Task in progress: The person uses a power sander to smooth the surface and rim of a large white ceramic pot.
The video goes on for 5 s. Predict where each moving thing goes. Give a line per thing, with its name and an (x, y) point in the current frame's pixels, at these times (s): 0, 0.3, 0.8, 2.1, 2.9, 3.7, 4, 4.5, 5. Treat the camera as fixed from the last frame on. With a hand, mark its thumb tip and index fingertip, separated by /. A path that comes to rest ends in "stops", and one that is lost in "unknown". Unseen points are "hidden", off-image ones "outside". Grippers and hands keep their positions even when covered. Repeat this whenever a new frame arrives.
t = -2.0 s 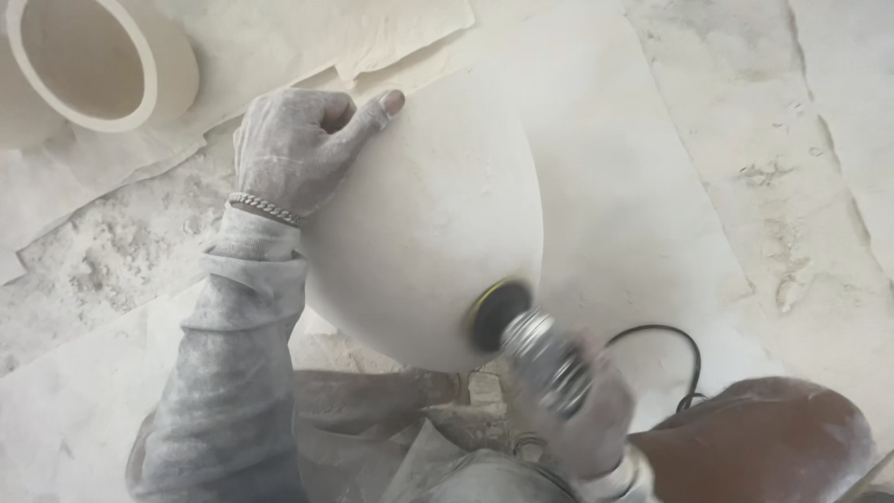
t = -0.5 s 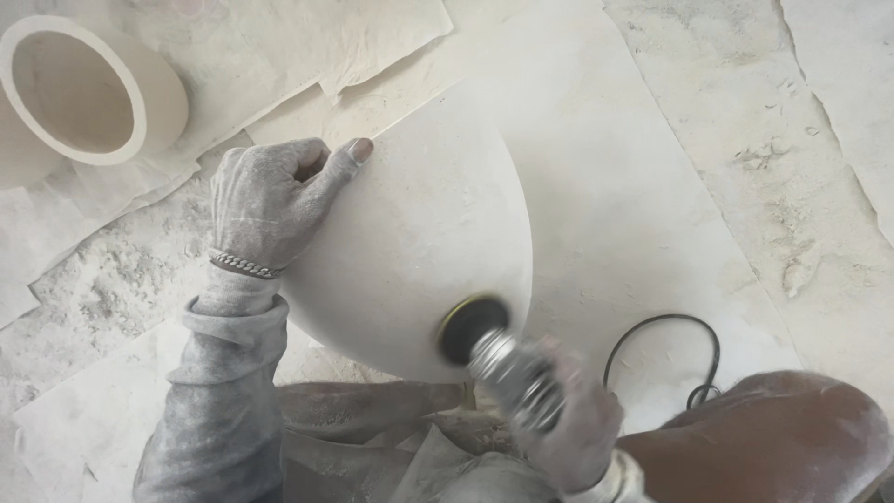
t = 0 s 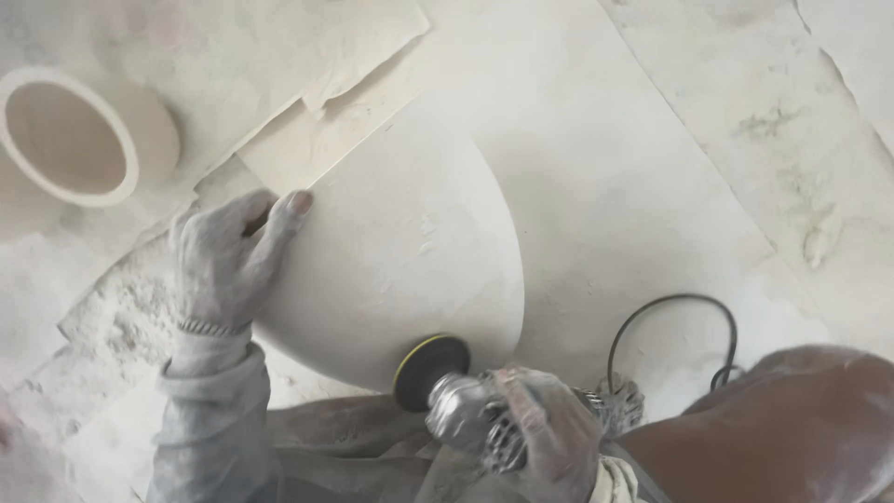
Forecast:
large white ceramic pot: (395, 254) (385, 263) (380, 268) (352, 282) (348, 285) (350, 283) (347, 279) (360, 284) (379, 286)
teal power sander: (479, 416) (560, 315) (480, 410) (512, 386) (574, 303) (571, 302) (533, 342) (502, 382) (557, 339)
left hand: (303, 200)/(245, 257) (269, 220)/(222, 276) (267, 224)/(238, 280) (274, 187)/(265, 252) (260, 203)/(259, 251) (271, 204)/(272, 250) (286, 195)/(276, 244) (339, 198)/(328, 226) (266, 175)/(279, 245)
right hand: (476, 415)/(514, 363) (529, 334)/(562, 284) (469, 418)/(509, 357) (497, 387)/(545, 342) (543, 326)/(586, 264) (536, 324)/(576, 254) (506, 355)/(544, 297) (490, 381)/(532, 327) (524, 369)/(576, 304)

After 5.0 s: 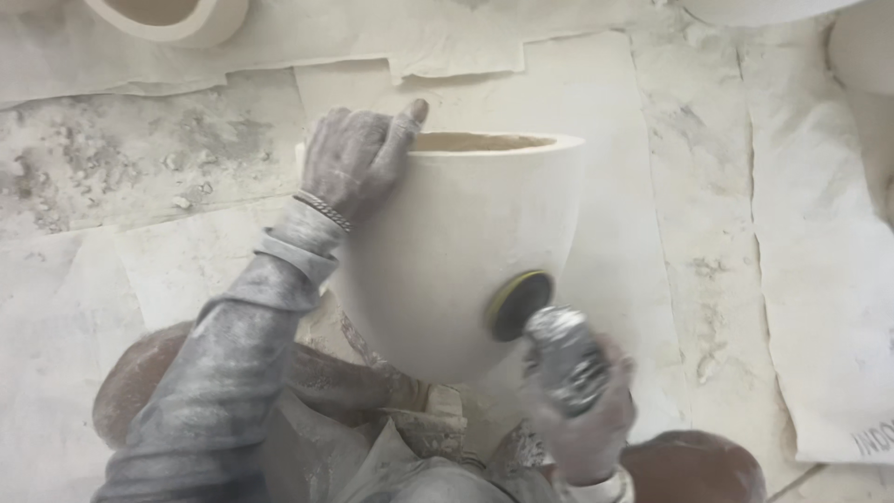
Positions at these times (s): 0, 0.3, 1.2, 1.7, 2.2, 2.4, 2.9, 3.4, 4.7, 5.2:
large white ceramic pot: (447, 251) (448, 248) (452, 242) (445, 241) (444, 239) (438, 234) (451, 229) (459, 225) (451, 235) (458, 230)
teal power sander: (564, 361) (566, 360) (592, 346) (610, 325) (601, 328) (601, 317) (598, 320) (544, 340) (574, 337) (520, 353)
left hand: (413, 109)/(372, 172) (387, 111)/(349, 163) (392, 134)/(360, 165) (374, 132)/(345, 158) (371, 143)/(341, 164) (356, 142)/(328, 165) (359, 146)/(336, 174) (371, 148)/(353, 171) (373, 144)/(348, 159) (373, 139)/(348, 156)
right hand: (524, 376)/(590, 338) (526, 370)/(587, 336) (545, 368)/(614, 329) (572, 340)/(637, 300) (559, 338)/(622, 303) (556, 329)/(624, 290) (555, 337)/(628, 295) (537, 338)/(593, 299) (539, 349)/(593, 304) (523, 350)/(574, 305)

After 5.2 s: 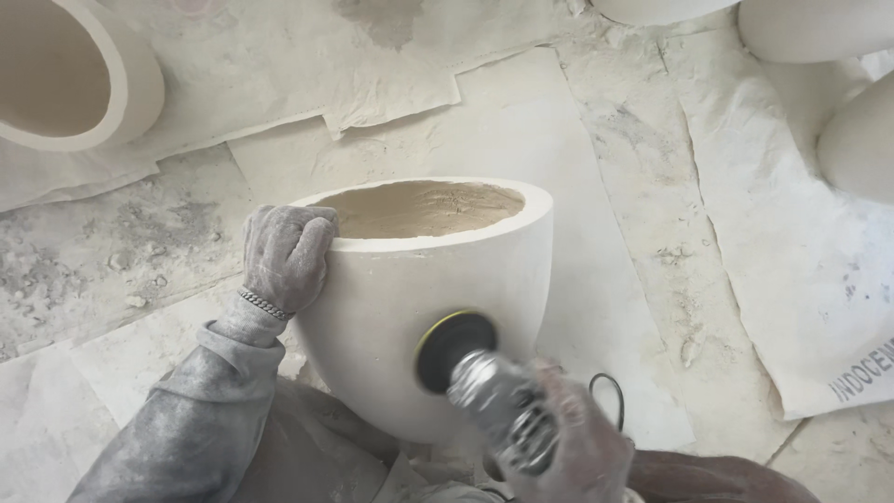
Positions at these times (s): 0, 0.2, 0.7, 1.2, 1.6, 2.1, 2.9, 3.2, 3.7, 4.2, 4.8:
large white ceramic pot: (422, 300) (412, 303) (416, 302) (422, 298) (416, 297) (405, 301) (379, 309) (371, 307) (360, 309) (394, 308) (414, 303)
teal power sander: (506, 411) (596, 337) (567, 357) (487, 397) (602, 323) (608, 306) (536, 330) (570, 290) (551, 295) (660, 350) outside
left hand: (318, 228)/(296, 252) (305, 233)/(285, 255) (309, 228)/(289, 251) (322, 230)/(303, 254) (315, 232)/(297, 252) (292, 237)/(275, 258) (260, 227)/(246, 253) (256, 230)/(241, 254) (243, 227)/(234, 255) (260, 218)/(253, 237) (381, 215)/(377, 177)
right hand: (508, 405)/(549, 353) (553, 363)/(607, 310) (534, 382)/(591, 320) (558, 349)/(608, 309) (555, 362)/(613, 291) (573, 331)/(638, 269) (513, 353)/(570, 287) (540, 321)/(585, 260) (528, 322)/(575, 260) (648, 322)/(664, 297) outside/(769, 462)

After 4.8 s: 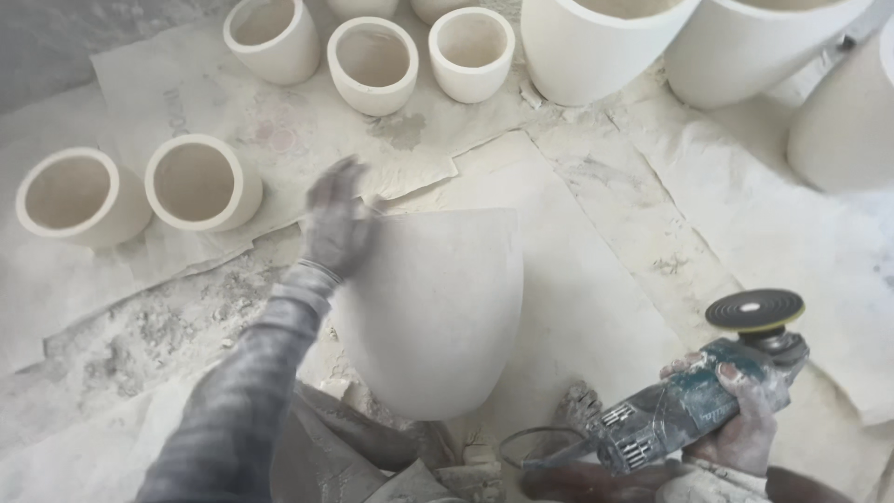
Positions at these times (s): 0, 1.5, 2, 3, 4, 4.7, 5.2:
large white ceramic pot: (426, 305) (418, 312) (418, 312) (418, 312) (438, 320) (455, 318) (410, 292)
teal power sander: (701, 398) (703, 423) (687, 425) (666, 416) (656, 414) (655, 414) (631, 392)
left hand: (374, 203)/(371, 185) (436, 303)/(447, 253) (422, 468)/(468, 442) outside/(606, 445) (519, 226)/(497, 222) (497, 227)/(456, 241) (357, 205)/(310, 236)
right hand: (725, 368)/(727, 342) (728, 400)/(715, 380) (712, 399)/(703, 375) (657, 410)/(658, 362) (662, 391)/(658, 374) (668, 393)/(659, 373) (642, 373)/(632, 349)

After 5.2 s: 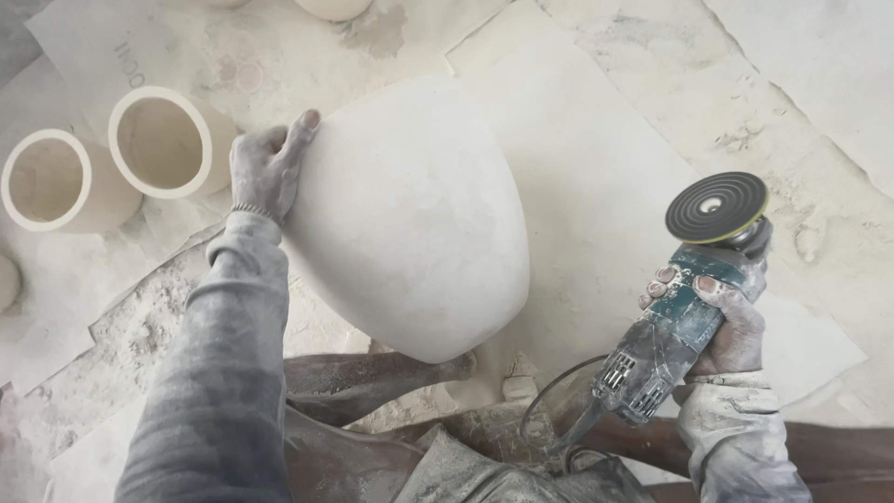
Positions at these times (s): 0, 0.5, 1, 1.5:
large white ceramic pot: (408, 217) (425, 225) (433, 216) (433, 220)
teal power sander: (684, 307) (693, 316) (708, 319) (733, 331)
left hand: (318, 114)/(270, 162) (336, 128)/(288, 178) (345, 133)/(323, 151) (542, 292)/(547, 236)
right hand: (699, 283)/(685, 254) (709, 295)/(703, 261) (728, 298)/(715, 278) (752, 316)/(738, 292)

